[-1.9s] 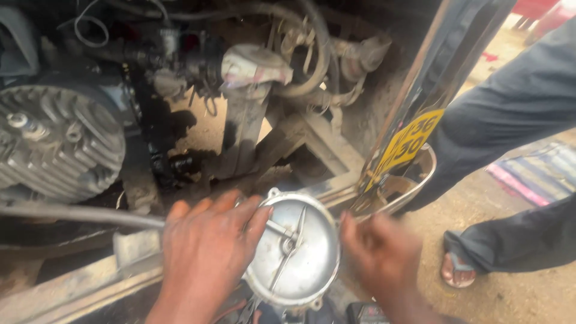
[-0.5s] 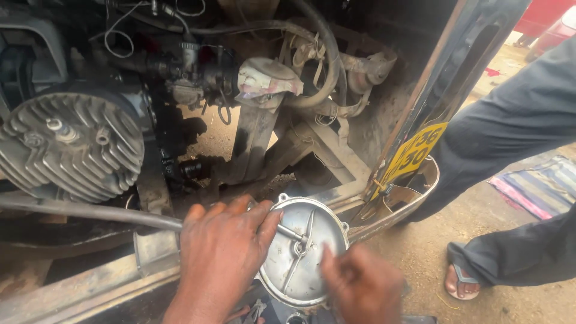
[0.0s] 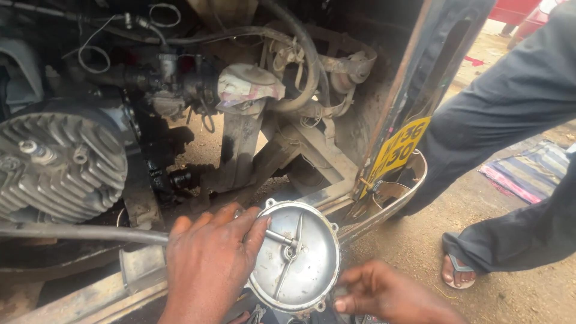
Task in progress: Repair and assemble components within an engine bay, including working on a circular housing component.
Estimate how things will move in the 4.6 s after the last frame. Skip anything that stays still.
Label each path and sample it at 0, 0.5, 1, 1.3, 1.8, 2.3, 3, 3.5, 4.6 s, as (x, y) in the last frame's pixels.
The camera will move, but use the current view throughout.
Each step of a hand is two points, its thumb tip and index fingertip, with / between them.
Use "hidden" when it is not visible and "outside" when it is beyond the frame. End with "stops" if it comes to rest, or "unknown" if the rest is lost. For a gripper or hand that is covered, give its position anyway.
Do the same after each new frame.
round silver metal housing with attached tube: (290, 255) (298, 252) (291, 244) (270, 242) (259, 249) (252, 258) (288, 244) stops
thin metal ring: hidden (417, 282) (337, 205) hidden hidden hidden (325, 207) hidden hidden
left hand: (265, 224)/(254, 211) (270, 221)/(258, 205) (261, 228)/(255, 201) (257, 231)/(255, 201) (252, 238)/(234, 193) (248, 244)/(205, 171) (252, 239)/(254, 202) (255, 235)/(254, 205) (251, 237)/(253, 210)
right hand: (340, 294)/(331, 290) (402, 279)/(399, 264) (321, 183)/(323, 184) (276, 163)/(293, 176) (257, 168)/(273, 181) (234, 177)/(249, 182) (327, 201)/(325, 199) (346, 248)/(352, 248) (333, 219)/(343, 223)

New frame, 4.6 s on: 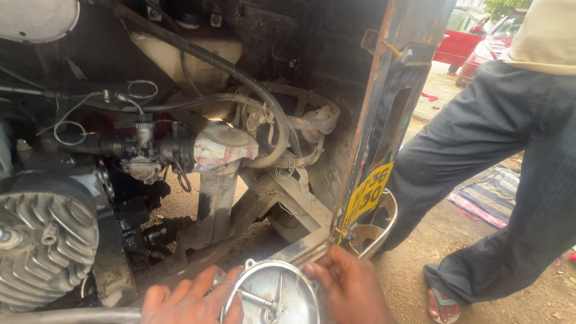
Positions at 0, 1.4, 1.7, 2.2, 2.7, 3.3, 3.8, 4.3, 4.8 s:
round silver metal housing with attached tube: (270, 308) (274, 314) (271, 314) (263, 323) (268, 310) (269, 309) (274, 307) (274, 301) (266, 301)
thin metal ring: hidden hidden (315, 290) (307, 289) (317, 286) (328, 283) (327, 300) (326, 318) outside
left hand: (232, 300)/(233, 269) (234, 309)/(236, 270) (234, 310)/(235, 272) (230, 308)/(231, 269) (231, 309)/(233, 270) (229, 307)/(226, 272) (236, 296)/(231, 263) (233, 288)/(234, 257) (242, 271)/(213, 273)
right hand: (313, 273)/(324, 275) (296, 266)/(309, 266) (302, 270)/(314, 274) (305, 273)/(315, 273) (287, 260)/(300, 257) (313, 270)/(324, 273) (328, 279)/(325, 282) (343, 300)/(335, 302) (332, 304)/(329, 311)

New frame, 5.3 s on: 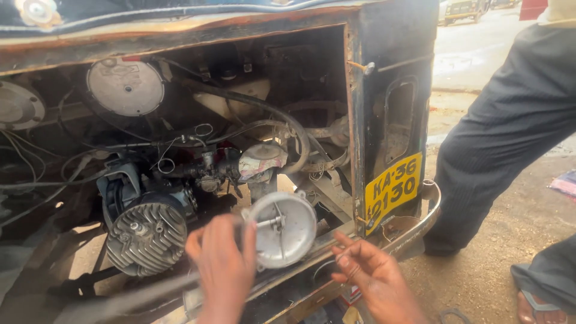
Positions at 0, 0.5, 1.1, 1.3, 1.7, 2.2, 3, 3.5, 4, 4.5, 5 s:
round silver metal housing with attached tube: (280, 229) (275, 243) (265, 240) (255, 243) (256, 244) (247, 248) (244, 247) (246, 244) (250, 247) (255, 247) (240, 244)
thin metal ring: (330, 276) (333, 280) (277, 213) (254, 221) (254, 220) (247, 233) (241, 236) hidden hidden hidden hidden
left hand: (252, 227)/(239, 225) (253, 272)/(236, 251) (252, 278)/(237, 237) (250, 281)/(236, 237) (247, 282)/(233, 238) (239, 280)/(224, 236) (237, 281)/(224, 238) (233, 279)/(220, 238) (243, 280)/(225, 247) (249, 280)/(232, 253) (227, 273)/(217, 242)
right hand: (343, 259)/(339, 264) (338, 261)/(337, 263) (271, 194)/(276, 196) (243, 204)/(252, 206) (239, 204)/(250, 207) (233, 218)/(242, 221) (226, 222)/(235, 222) (316, 285)/(318, 283) outside outside unknown

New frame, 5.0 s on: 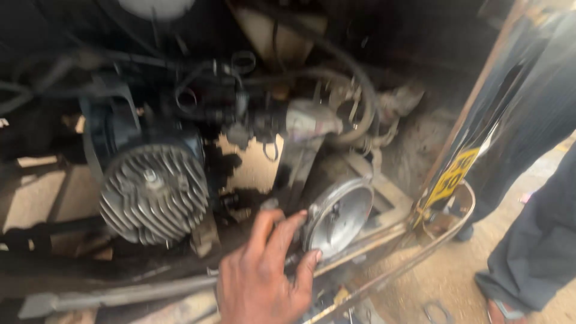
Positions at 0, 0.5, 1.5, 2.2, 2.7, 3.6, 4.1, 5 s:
round silver metal housing with attached tube: (339, 220) (336, 223) (329, 230) (330, 229) (341, 225) (343, 224) (339, 226) (344, 228)
left hand: (314, 252)/(302, 208) (311, 253)/(296, 212) (311, 258)/(300, 210) (310, 259)/(298, 212) (311, 259)/(300, 213) (318, 253)/(304, 211) (317, 256)/(303, 214) (305, 260)/(313, 232)

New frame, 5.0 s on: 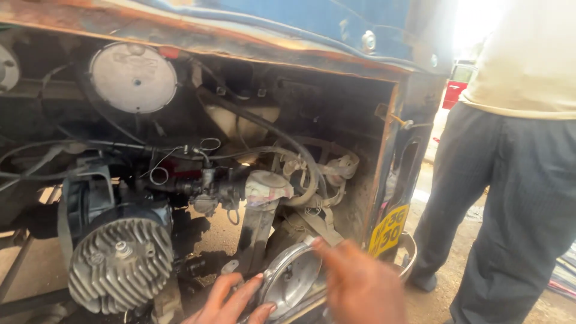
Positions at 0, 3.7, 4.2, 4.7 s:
round silver metal housing with attached tube: (292, 279) hidden hidden (277, 280)
right hand: (334, 257)/(321, 237) (351, 253)/(344, 241) (358, 248)/(349, 238) (337, 238)/(342, 235)

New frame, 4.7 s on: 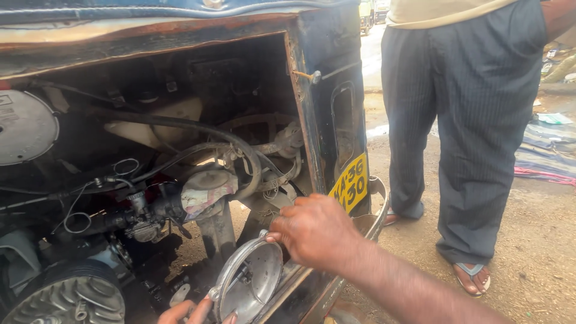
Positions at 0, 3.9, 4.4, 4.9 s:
green-handled screwdriver: hidden (287, 246) (274, 236) hidden
right hand: (269, 238)/(278, 230) (290, 252)/(280, 242) (278, 243)/(271, 230) (283, 241)/(275, 231)

